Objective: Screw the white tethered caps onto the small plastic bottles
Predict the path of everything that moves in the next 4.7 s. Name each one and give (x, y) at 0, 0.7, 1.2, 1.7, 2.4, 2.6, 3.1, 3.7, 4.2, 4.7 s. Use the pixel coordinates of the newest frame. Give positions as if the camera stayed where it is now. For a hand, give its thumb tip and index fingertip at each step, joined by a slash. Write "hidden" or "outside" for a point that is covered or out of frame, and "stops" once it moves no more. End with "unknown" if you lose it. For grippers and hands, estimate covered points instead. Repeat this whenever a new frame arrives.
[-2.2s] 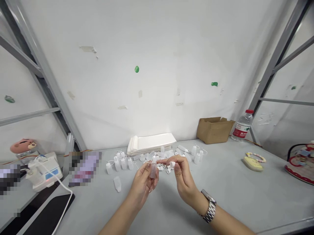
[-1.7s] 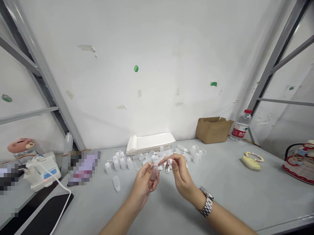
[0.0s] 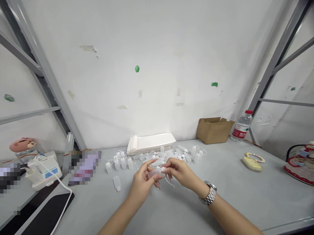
small translucent plastic bottle: (155, 174) (153, 174) (158, 165) (158, 168) (158, 173) (157, 174) (168, 176) (172, 184) stops
white tethered cap: (162, 170) (161, 170) (164, 163) (163, 163) (161, 168) (160, 169) (171, 171) (175, 178) stops
left hand: (161, 174)/(157, 160) (160, 176)/(159, 168) (156, 167)/(157, 160) (154, 174)/(160, 166) (156, 175)/(160, 171) (157, 176)/(160, 173) (170, 179)/(171, 181) (173, 187)/(177, 189) (172, 185)/(174, 186) (174, 186)/(174, 183)
right hand: (163, 169)/(165, 172) (162, 169)/(165, 172) (166, 162)/(166, 166) (164, 162)/(168, 171) (161, 164)/(167, 174) (161, 164)/(167, 175) (169, 155)/(164, 159) (166, 165)/(164, 167) (169, 160)/(167, 161) (171, 160)/(170, 163)

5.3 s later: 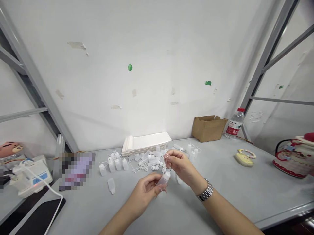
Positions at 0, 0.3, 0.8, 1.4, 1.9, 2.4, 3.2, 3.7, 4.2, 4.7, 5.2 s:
small translucent plastic bottle: (163, 181) (160, 176) (156, 172) (156, 174) (157, 172) (157, 172) (156, 173) (156, 173) (156, 172) stops
white tethered cap: (167, 174) (163, 170) (159, 166) (160, 167) (160, 166) (160, 166) (159, 167) (158, 167) (159, 166) (155, 165) (157, 164)
left hand: (166, 184)/(168, 183) (162, 178)/(164, 177) (159, 173)/(160, 172) (160, 173)/(160, 172) (160, 173)/(160, 173) (160, 174)/(161, 171) (160, 174)/(160, 172) (159, 175)/(159, 173) (159, 173)/(159, 172) (157, 170)/(158, 170) (157, 170)/(157, 171)
right hand: (166, 157)/(167, 158) (167, 156)/(169, 158) (167, 157)/(168, 160) (165, 157)/(166, 160) (165, 158)/(166, 161) (165, 157)/(165, 161) (163, 158)/(164, 161) (162, 159)/(163, 162) (163, 158)/(163, 162) (162, 158)/(159, 153) (161, 159)/(157, 156)

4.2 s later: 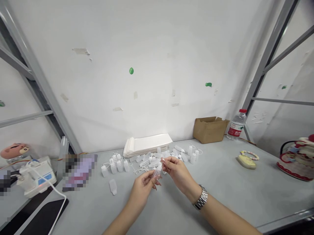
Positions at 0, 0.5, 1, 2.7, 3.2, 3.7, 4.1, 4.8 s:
small translucent plastic bottle: (157, 173) (153, 173) (155, 172) (201, 167) (199, 162) stops
white tethered cap: (159, 167) (156, 166) (157, 165) (196, 163) (201, 158) stops
small translucent plastic bottle: (179, 181) (179, 181) (179, 181) (179, 181) (167, 178) (132, 167) (126, 170) (142, 169)
white tethered cap: hidden hidden hidden hidden hidden hidden (148, 171) (159, 161)
left hand: (160, 174)/(160, 173) (158, 171)/(159, 171) (157, 172)/(158, 172) (155, 172)/(154, 166) (156, 173)/(154, 165) (136, 161)/(139, 160) (129, 158)/(132, 159) (151, 168)/(149, 162)
right hand: (164, 159)/(164, 163) (163, 159)/(159, 155) (162, 161)/(158, 158) (200, 166)/(194, 159) (171, 178)/(169, 176) (159, 165)/(156, 164) (149, 174)/(149, 170) (158, 160)/(161, 163)

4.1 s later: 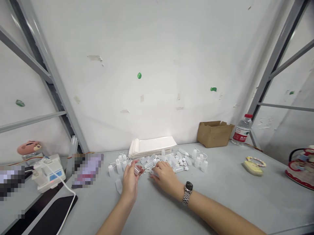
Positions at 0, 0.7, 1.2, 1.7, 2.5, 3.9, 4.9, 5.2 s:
small translucent plastic bottle: (136, 170) (149, 170) (145, 173) (147, 175) (154, 169) (155, 169) (157, 173) (154, 169)
white tethered cap: (153, 172) (164, 163) (158, 173) (157, 172) (165, 163) (159, 165) (161, 168) (159, 172)
left hand: (135, 159)/(138, 160) (157, 169)/(154, 163) (154, 168)/(154, 172) (154, 167)/(153, 173) (157, 168)/(156, 166) (157, 170)/(156, 164) (157, 174)/(159, 164) (154, 169)/(154, 162)
right hand: (153, 175)/(153, 171) (164, 162)/(166, 165) (160, 172)/(162, 176) (160, 174)/(160, 168) (170, 158)/(173, 162) (163, 167)/(159, 165) (161, 172)/(160, 173) (160, 171)/(159, 171)

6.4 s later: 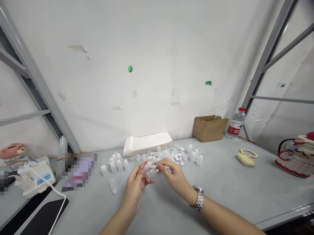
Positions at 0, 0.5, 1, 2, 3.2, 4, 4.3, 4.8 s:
small translucent plastic bottle: (147, 167) (148, 169) (149, 169) (150, 173) stops
left hand: (145, 164)/(148, 161) (150, 165)/(152, 161) (148, 166)/(151, 163) (151, 171)/(148, 156) stops
right hand: (159, 163)/(155, 168) (159, 163)/(154, 170) (159, 163)/(155, 172) (156, 170)/(154, 168) stops

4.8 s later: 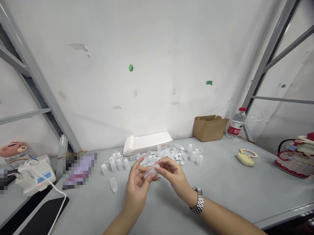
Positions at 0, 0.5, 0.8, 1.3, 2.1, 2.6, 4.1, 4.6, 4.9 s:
small translucent plastic bottle: (150, 172) (152, 175) (148, 169) (139, 163) (141, 164) (146, 165) (150, 169) stops
white tethered cap: hidden hidden hidden hidden (164, 166) (164, 158) (157, 166) stops
left hand: (152, 171)/(144, 157) (154, 168)/(152, 155) (149, 164)/(149, 153) (137, 160)/(140, 155) (138, 163)/(141, 158) (146, 162)/(149, 160) (154, 170)/(149, 161) (153, 173)/(153, 166) (154, 170)/(155, 169)
right hand: (158, 168)/(157, 166) (157, 172)/(153, 169) (156, 168)/(151, 165) (165, 160)/(162, 161) (166, 169)/(164, 170) (164, 160)/(164, 159) (158, 164)/(156, 164) (158, 164)/(159, 169) (160, 165)/(157, 164)

